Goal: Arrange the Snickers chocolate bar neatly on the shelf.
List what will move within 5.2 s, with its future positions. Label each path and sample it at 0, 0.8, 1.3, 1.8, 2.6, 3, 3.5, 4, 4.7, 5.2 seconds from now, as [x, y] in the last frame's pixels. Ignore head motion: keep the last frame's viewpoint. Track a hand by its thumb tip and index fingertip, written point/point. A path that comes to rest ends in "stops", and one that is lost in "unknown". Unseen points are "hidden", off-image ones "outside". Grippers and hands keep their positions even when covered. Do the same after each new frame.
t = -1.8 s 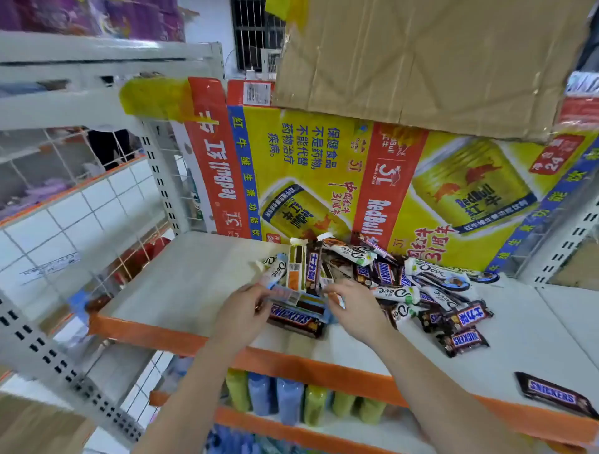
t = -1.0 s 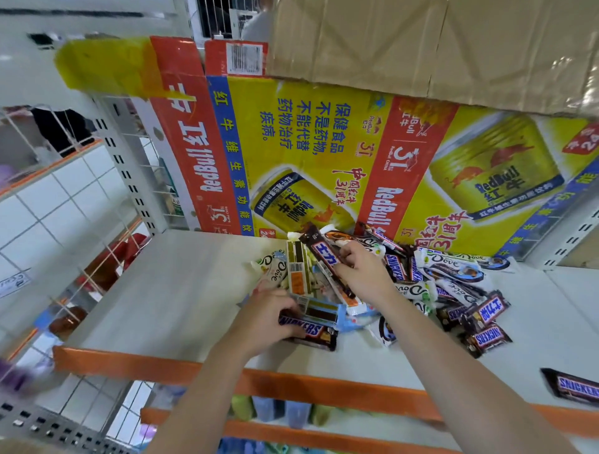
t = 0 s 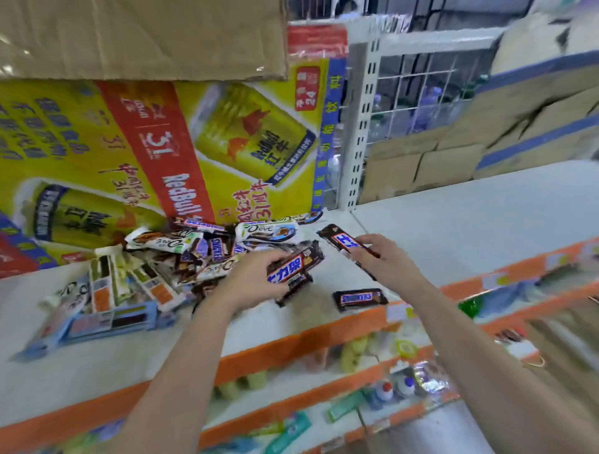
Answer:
brown Snickers bar: [292, 265] [488, 223] [535, 188] [560, 179] [564, 171] [571, 162] [564, 164] stops
brown Snickers bar: [348, 244] [545, 216] [581, 182] [566, 166] [558, 159] stops
left hand: [289, 289]/[297, 264] [487, 230]/[489, 222] [533, 190]/[538, 186] [560, 181]/[560, 174] [565, 168]/[565, 164] [573, 162]/[571, 158] [567, 162]/[561, 157] [542, 184]/[531, 185] [474, 291]/[456, 282] [335, 303]/[320, 293]
right hand: [348, 248]/[352, 245] [559, 218]/[558, 216] outside/[596, 183] [586, 163]/[581, 160] [596, 167]/[590, 165] outside outside [572, 176]/[563, 175] [480, 254]/[465, 252] [338, 256]/[323, 252]

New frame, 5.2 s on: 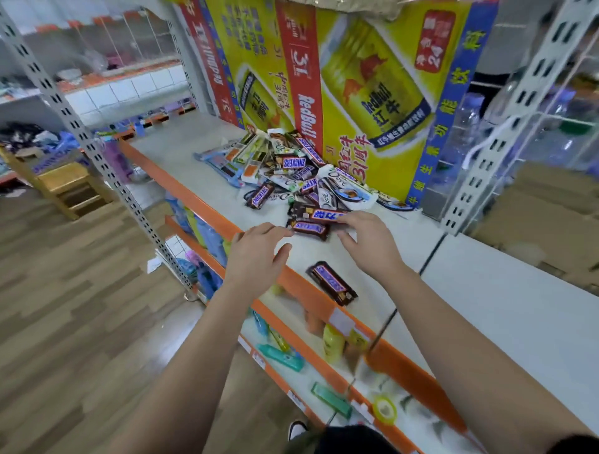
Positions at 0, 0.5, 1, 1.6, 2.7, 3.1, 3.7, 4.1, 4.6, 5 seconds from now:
brown Snickers bar: [320, 214] [327, 208] [322, 203] [385, 228] outside outside outside outside outside outside
brown Snickers bar: hidden hidden [275, 143] [304, 135] outside outside outside outside outside hidden
left hand: [286, 243]/[290, 231] [277, 186]/[283, 180] [287, 161]/[289, 156] [333, 170]/[336, 152] outside outside outside outside outside outside
right hand: [342, 228]/[338, 217] [336, 208]/[335, 201] [331, 204]/[330, 198] [384, 241]/[386, 234] outside outside outside outside outside outside

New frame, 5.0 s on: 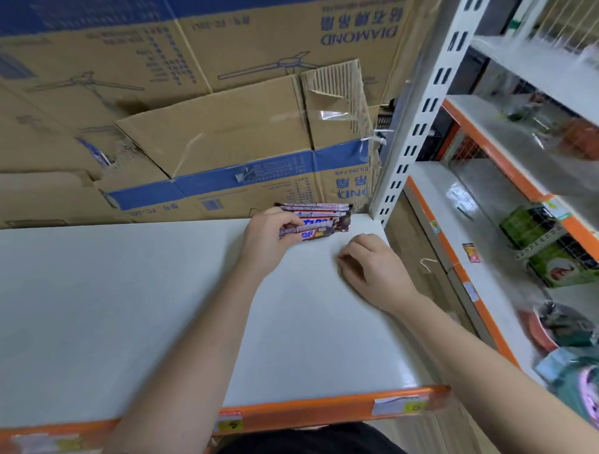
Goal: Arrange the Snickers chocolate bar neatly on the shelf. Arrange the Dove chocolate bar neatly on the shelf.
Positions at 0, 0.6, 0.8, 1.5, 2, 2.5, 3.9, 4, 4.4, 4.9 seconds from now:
brown Snickers bar: [307, 230] [321, 230] [322, 229] [310, 227] stops
left hand: [300, 239]/[303, 226] [309, 229]/[314, 223] [311, 226]/[314, 219] [90, 284]/[92, 279] outside outside outside outside outside outside
right hand: [346, 262]/[346, 258] [347, 261]/[347, 258] [346, 261]/[346, 259] [151, 273]/[142, 265] outside outside outside outside outside outside

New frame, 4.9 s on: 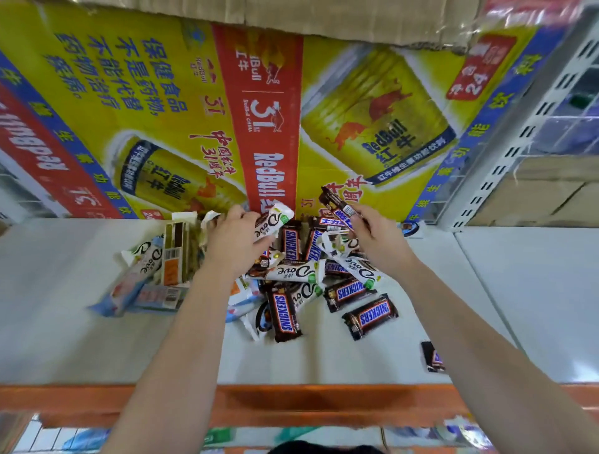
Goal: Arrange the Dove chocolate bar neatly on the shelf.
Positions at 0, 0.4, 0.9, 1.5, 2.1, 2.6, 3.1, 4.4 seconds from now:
brown Snickers bar: [342, 210] [461, 246] outside outside outside outside outside outside
white and orange Dove bar: [266, 225] [385, 237] [576, 277] outside outside outside outside outside
left hand: [273, 232]/[256, 212] [393, 256]/[369, 222] [576, 294]/[560, 263] outside outside outside outside outside/[596, 220]
right hand: [351, 217]/[348, 206] [456, 259]/[456, 249] outside outside outside outside outside outside

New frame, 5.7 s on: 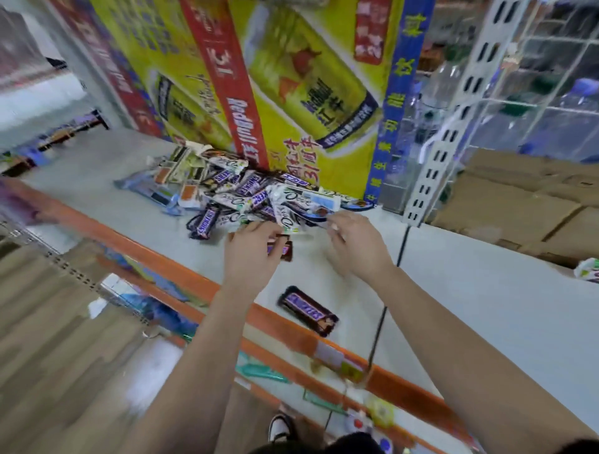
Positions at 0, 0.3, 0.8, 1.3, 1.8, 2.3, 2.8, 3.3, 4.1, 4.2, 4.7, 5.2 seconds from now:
white and blue Dove bar: [309, 213] [301, 209] [345, 206] [381, 217] [484, 250] [506, 250] [498, 244] [446, 227] [471, 230] stops
white and blue Dove bar: [305, 198] [305, 198] [313, 203] [328, 204] [400, 230] [428, 259] [425, 260] [398, 254] [440, 230] [452, 238] [468, 241] [469, 236]
left hand: [281, 237]/[280, 231] [262, 225]/[262, 220] [296, 200]/[297, 191] [319, 189]/[316, 195] [392, 214]/[385, 223] [435, 253]/[433, 254] [439, 276]/[438, 253] [391, 269]/[409, 247] [447, 227]/[459, 214] [454, 234]/[475, 223] [477, 245]/[487, 236] [477, 235]/[480, 226]
right hand: [333, 229]/[330, 222] [311, 219]/[315, 203] [359, 216]/[361, 211] [397, 231]/[398, 225] [509, 267]/[509, 257] [538, 257]/[537, 253] [532, 253]/[532, 252] [475, 240]/[474, 238] [516, 298]/[502, 292] [523, 301]/[503, 292] stops

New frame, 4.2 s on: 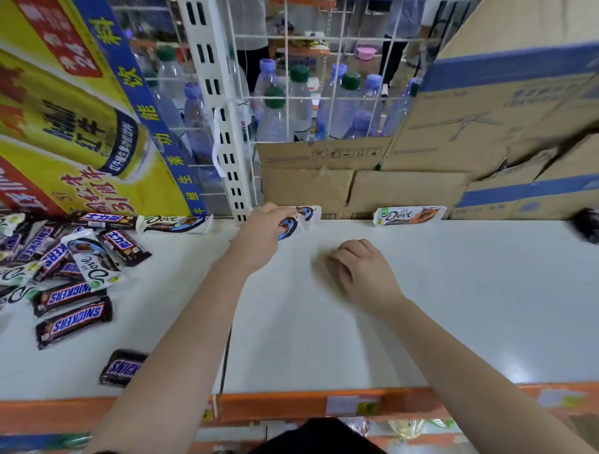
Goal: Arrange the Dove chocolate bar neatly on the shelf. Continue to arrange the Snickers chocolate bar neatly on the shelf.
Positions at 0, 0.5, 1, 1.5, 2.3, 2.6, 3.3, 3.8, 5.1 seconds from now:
white and blue Dove bar: [285, 226] [300, 223] [300, 219] [290, 218] stops
short brown Snickers bar: [74, 321] [74, 321] [74, 321] [74, 321] [81, 319] [133, 305] [447, 335] [537, 284] [545, 244]
short brown Snickers bar: [125, 369] [125, 369] [125, 369] [125, 369] [138, 355] [210, 323] [531, 380] outside [565, 218]
left hand: [278, 225]/[292, 209] [302, 227]/[307, 216] [301, 218]/[301, 209] [172, 268]/[179, 258] [99, 327]/[92, 313] [138, 294]/[142, 302] [440, 351]/[456, 330] [542, 270]/[538, 272] [530, 251]/[542, 240]
right hand: [343, 264]/[332, 260] [345, 263]/[333, 259] [344, 262]/[333, 258] [206, 307]/[208, 301] [140, 352]/[140, 345] [211, 332]/[219, 327] [537, 384]/[530, 349] outside [582, 214]/[577, 215]

